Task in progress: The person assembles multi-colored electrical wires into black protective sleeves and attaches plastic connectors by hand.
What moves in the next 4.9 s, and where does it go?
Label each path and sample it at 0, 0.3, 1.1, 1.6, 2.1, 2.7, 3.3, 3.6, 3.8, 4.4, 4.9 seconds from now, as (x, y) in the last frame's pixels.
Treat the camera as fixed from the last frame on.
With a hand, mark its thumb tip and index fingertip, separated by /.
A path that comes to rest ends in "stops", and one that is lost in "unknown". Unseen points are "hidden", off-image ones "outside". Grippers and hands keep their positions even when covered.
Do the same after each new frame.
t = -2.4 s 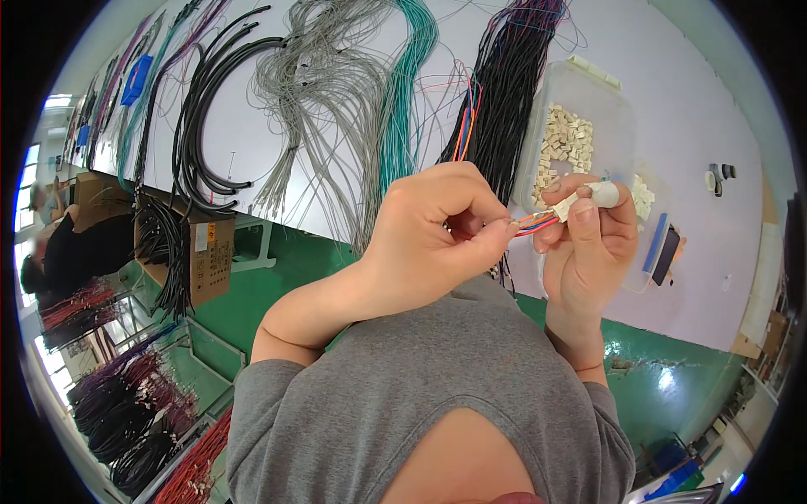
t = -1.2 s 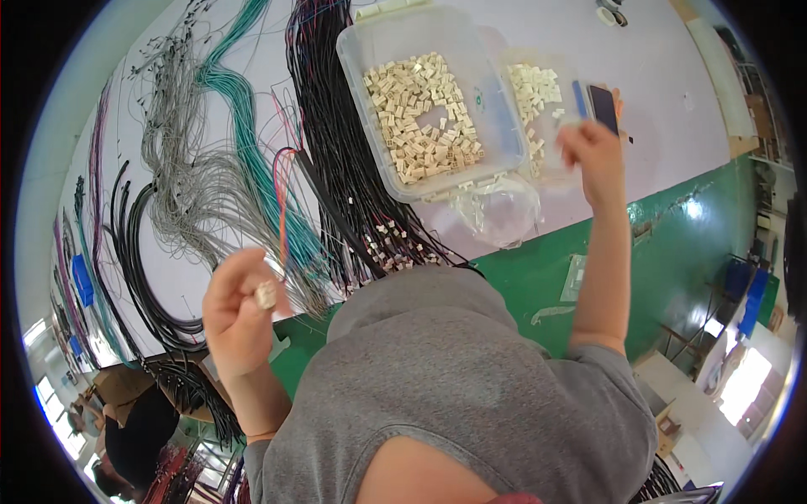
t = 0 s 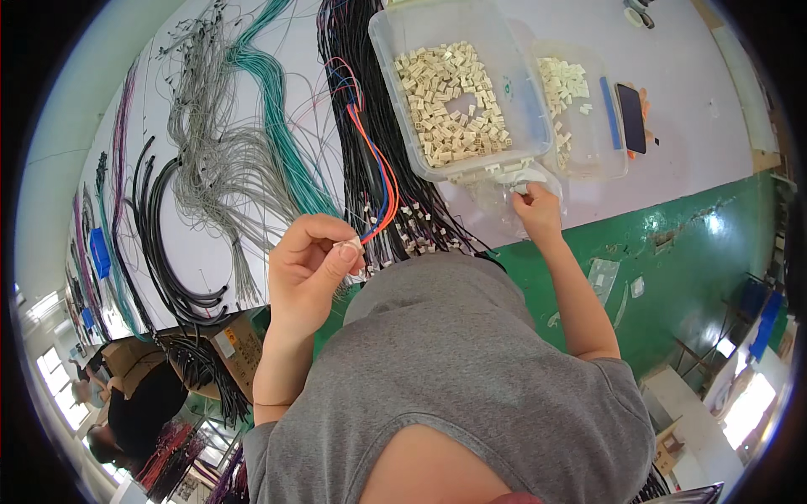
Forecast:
black-sleeved multicolored wire harness: (352, 108) (355, 109) (362, 107) (321, 152) (298, 159) (280, 142) (282, 142) (291, 136) (286, 140) (296, 135) (297, 134)
cream plastic connector: (351, 249) (352, 250) (385, 235) hidden hidden (333, 271) (330, 266) (335, 266) (337, 275) (341, 274) (353, 271)
small white connector clip: hidden (529, 192) (527, 206) hidden hidden (347, 265) hidden hidden hidden hidden hidden
left hand: (352, 249)/(349, 238) (353, 249)/(353, 239) (406, 238)/(408, 234) (383, 200)/(382, 195) (362, 229)/(375, 222) (311, 284)/(311, 266) (320, 284)/(315, 266) (327, 280)/(321, 268) (327, 289)/(322, 276) (328, 283)/(322, 267) (340, 283)/(337, 269)
right hand: (518, 197)/(522, 197) (520, 199)/(524, 199) (532, 205)/(527, 206) (400, 189)/(401, 177) (383, 220)/(377, 199) (358, 278)/(340, 254) (345, 281)/(332, 254) (348, 276)/(338, 254) (354, 284)/(339, 261) (358, 273)/(342, 256) (363, 267)/(357, 256)

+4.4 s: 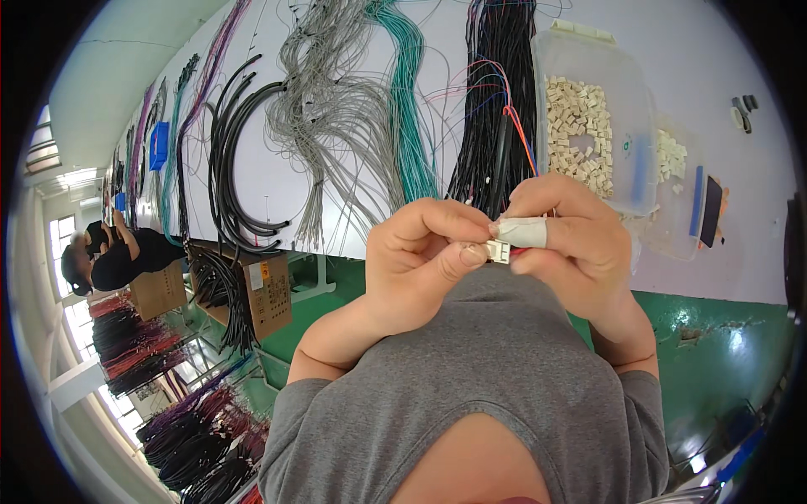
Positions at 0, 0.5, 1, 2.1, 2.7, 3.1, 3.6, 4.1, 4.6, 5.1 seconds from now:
black-sleeved multicolored wire harness: (508, 111) (506, 110) (512, 109) (501, 110) (513, 109) (533, 113) (544, 116) (518, 114) (507, 114) (508, 115)
cream plastic connector: (497, 252) (507, 253) (457, 237) (429, 244) (429, 240) (439, 243) (441, 239) (468, 210) (469, 216) (481, 222)
small white connector clip: hidden hidden hidden hidden hidden hidden hidden (588, 242) (493, 222) (493, 230)
left hand: (478, 256)/(481, 238) (487, 260)/(495, 246) (439, 242)/(442, 226) (411, 238)/(429, 223) (463, 243)/(459, 229) (463, 258)/(480, 251) (417, 260)/(481, 223) (457, 210)/(496, 201) (467, 221)/(481, 198) (472, 239)/(476, 210)
right hand: (510, 257)/(509, 236) (517, 253)/(517, 242) (540, 235)/(544, 211) (496, 240)/(504, 223) (503, 224)/(507, 207) (610, 227)/(615, 214) (594, 251)/(602, 248) (576, 249)/(589, 234) (491, 230)/(509, 217) (496, 242)/(509, 231)

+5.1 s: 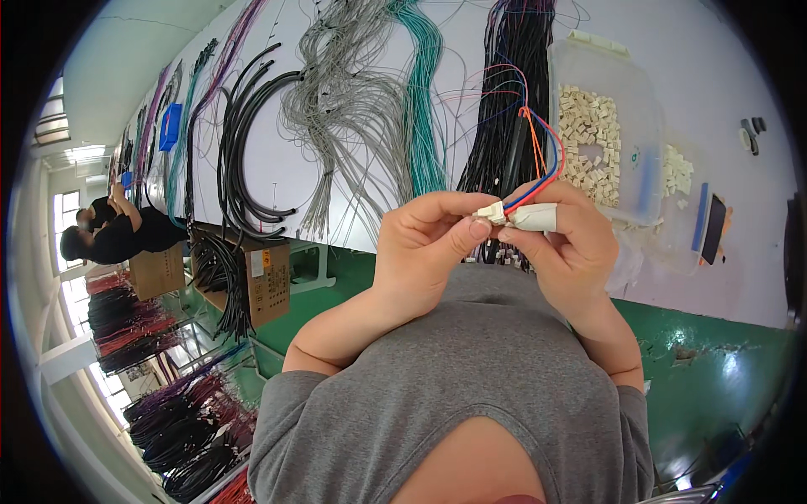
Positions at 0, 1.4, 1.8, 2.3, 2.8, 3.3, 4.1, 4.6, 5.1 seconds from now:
black-sleeved multicolored wire harness: (525, 112) (515, 112) (513, 112) (519, 110) (500, 170) (503, 224) (472, 192) (583, 183) (537, 118)
cream plastic connector: (492, 213) (498, 221) (499, 208) (506, 261) (606, 311) hidden hidden (683, 268) (634, 247)
left hand: (482, 229)/(488, 202) (491, 237)/(497, 212) (486, 216)/(499, 192) (453, 184)/(476, 187) (494, 141)/(512, 148) (498, 218)/(515, 203) (460, 159)/(459, 141) outside/(448, 1) (545, 213)/(555, 218)
right hand: (505, 234)/(519, 224) (519, 237)/(527, 223) (509, 226)/(520, 215) (517, 270)/(535, 254) (602, 247)/(600, 223) (516, 202)/(520, 205) (671, 135)/(654, 120) (695, 158)/(689, 149) (655, 206)/(659, 202)

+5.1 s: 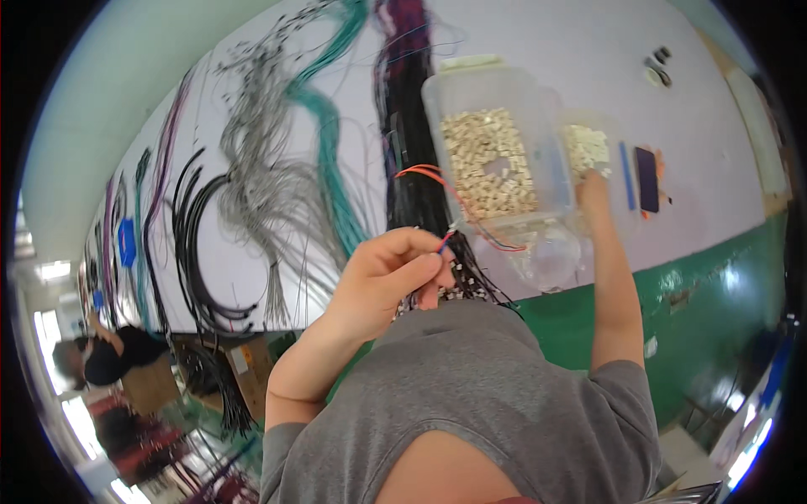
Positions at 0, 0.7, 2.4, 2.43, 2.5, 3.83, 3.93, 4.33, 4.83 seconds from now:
black-sleeved multicolored wire harness: (400, 175) (389, 175) (377, 187) (377, 187) (376, 189) (369, 192) (370, 190) (370, 191) (362, 198)
white plastic connector housing: hidden (499, 250) (438, 272) (444, 262) (452, 246) (446, 253) (445, 254) (443, 262) (467, 262)
left hand: (432, 254)/(445, 254) (434, 260)/(444, 258) (405, 273)/(400, 265) (405, 272)/(400, 264) (406, 271)/(400, 264) (414, 279)/(409, 268) (414, 278)/(409, 268) (419, 282)/(415, 271) (422, 306)/(415, 296)
right hand: (579, 185)/(582, 180) (508, 237)/(499, 219) (454, 263)/(439, 226) (456, 259)/(441, 223) (460, 253)/(443, 219) (452, 261)/(457, 237) (451, 261)/(456, 237) (449, 264)/(455, 242) (475, 261)/(472, 240)

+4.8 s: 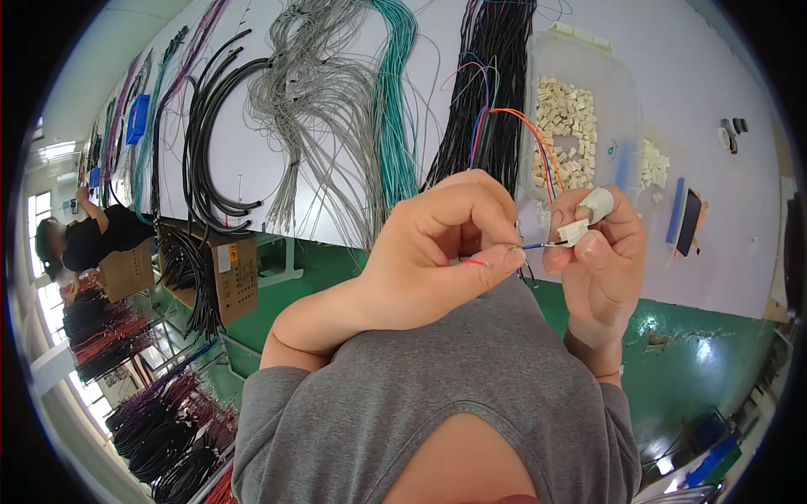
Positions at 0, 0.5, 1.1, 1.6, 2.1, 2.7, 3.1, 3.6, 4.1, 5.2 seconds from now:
white plastic connector housing: (572, 233) (565, 236) (572, 243) (570, 246) (576, 246) (572, 258) (534, 276) (566, 234) (577, 231) (558, 241)
left hand: (515, 264)/(512, 249) (508, 264)/(508, 254) (509, 266)/(522, 257) (517, 266)/(526, 257) (526, 258)/(533, 252) (534, 262)/(541, 258) (514, 218)/(527, 201) (515, 243)/(519, 232) (510, 242)/(513, 236) (519, 245)/(513, 247)
right hand: (584, 236)/(585, 212) (572, 243)/(584, 215) (577, 253)/(587, 226) (569, 254)/(590, 228) (571, 258)/(594, 230) (567, 271)/(588, 237) (535, 285)/(535, 252) (567, 243)/(572, 214) (584, 237)/(594, 211) (554, 249)/(572, 231)

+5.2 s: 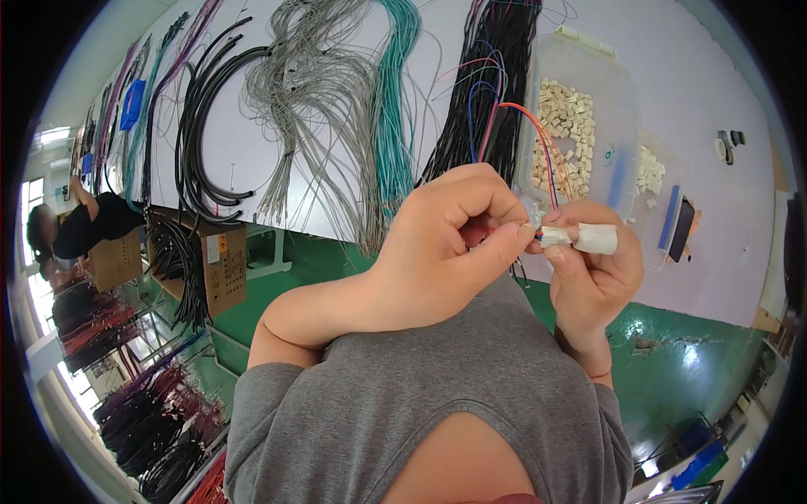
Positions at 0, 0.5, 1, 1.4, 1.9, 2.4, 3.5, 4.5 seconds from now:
black-sleeved multicolored wire harness: (498, 106) (542, 110) (544, 110) (539, 108) (547, 112) (534, 103) (528, 101) (517, 100)
white plastic connector housing: (555, 237) (466, 230) (484, 231) (480, 194) (468, 194) (448, 184) (514, 195) (507, 184)
small cream connector clip: hidden hidden hidden hidden hidden (633, 215) (563, 219) (522, 201)
left hand: (515, 240)/(510, 241) (448, 240)/(458, 208) (471, 243)/(480, 219) (470, 218)/(490, 181) (471, 207)/(470, 178) (455, 197)/(455, 172) (526, 208)/(537, 182) (482, 169)/(502, 162)
right hand: (551, 245)/(569, 227) (651, 233)/(651, 237) (640, 232)/(639, 232) (643, 217)/(648, 219) (620, 220)/(627, 225) (638, 212)/(640, 215) (562, 231)/(576, 212) (525, 214)/(552, 206)

